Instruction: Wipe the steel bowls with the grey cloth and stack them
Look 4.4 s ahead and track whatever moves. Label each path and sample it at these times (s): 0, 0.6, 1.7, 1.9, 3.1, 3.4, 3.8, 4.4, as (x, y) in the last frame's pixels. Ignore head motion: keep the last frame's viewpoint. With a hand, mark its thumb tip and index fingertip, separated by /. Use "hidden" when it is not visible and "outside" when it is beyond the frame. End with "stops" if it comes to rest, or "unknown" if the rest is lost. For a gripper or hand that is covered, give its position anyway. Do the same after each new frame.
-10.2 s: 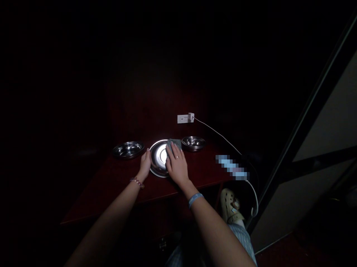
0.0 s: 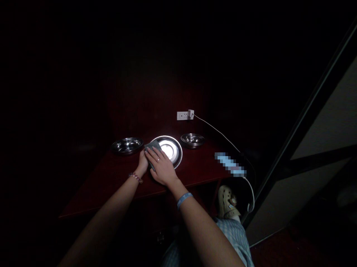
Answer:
grey cloth: (152, 148) (165, 142) (177, 149) (177, 150) (183, 163) stops
right hand: (151, 167)/(144, 152) (159, 159)/(157, 144) (173, 157)/(176, 142) (174, 158)/(176, 143) (183, 153)/(178, 148) stops

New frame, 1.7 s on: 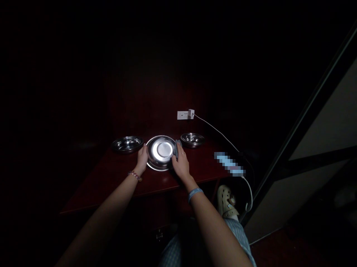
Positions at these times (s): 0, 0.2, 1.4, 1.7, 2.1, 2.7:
grey cloth: (177, 148) (177, 149) (182, 162) stops
right hand: (173, 156)/(176, 141) (174, 157)/(176, 142) (182, 152)/(177, 147) stops

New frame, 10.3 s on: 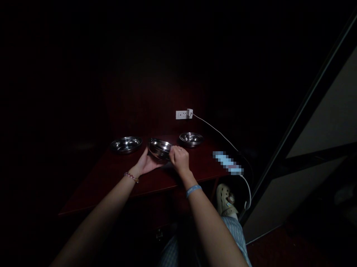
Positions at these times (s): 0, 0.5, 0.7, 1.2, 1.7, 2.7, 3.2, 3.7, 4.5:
steel bowl: (161, 150) (159, 148) (159, 148) (161, 149) (166, 155) (159, 149) (162, 150) (159, 149) (162, 152)
grey cloth: (172, 155) (163, 154) (163, 154) (154, 157) (161, 149) (166, 153) (148, 156) (152, 157) (173, 149)
left hand: (151, 143)/(164, 147) (143, 140)/(154, 143) (144, 143)/(149, 142) (147, 145)/(150, 144) (152, 147)/(157, 146) (144, 144)/(148, 144) (146, 144)/(148, 147) (142, 144)/(147, 145) (147, 144)/(153, 144)
right hand: (168, 148)/(170, 155) (159, 154)/(162, 160) (157, 155)/(161, 162) (152, 164)/(150, 158) (156, 159)/(155, 150) (157, 158)/(161, 157) (148, 165)/(147, 152) (145, 164)/(146, 161) (164, 158)/(166, 151)

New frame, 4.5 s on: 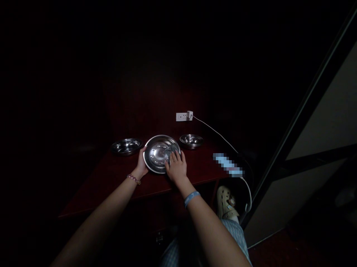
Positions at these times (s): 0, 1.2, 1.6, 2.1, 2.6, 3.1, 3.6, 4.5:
grey cloth: (173, 151) (175, 149) (174, 147) (180, 149) (185, 154) (185, 152) (179, 152) (180, 154)
right hand: (164, 160)/(166, 153) (169, 158)/(170, 148) (168, 158)/(170, 148) (176, 152)/(179, 148) (190, 148)/(180, 150) (189, 149)/(180, 151) (178, 150)/(176, 150) (178, 152)/(178, 155)

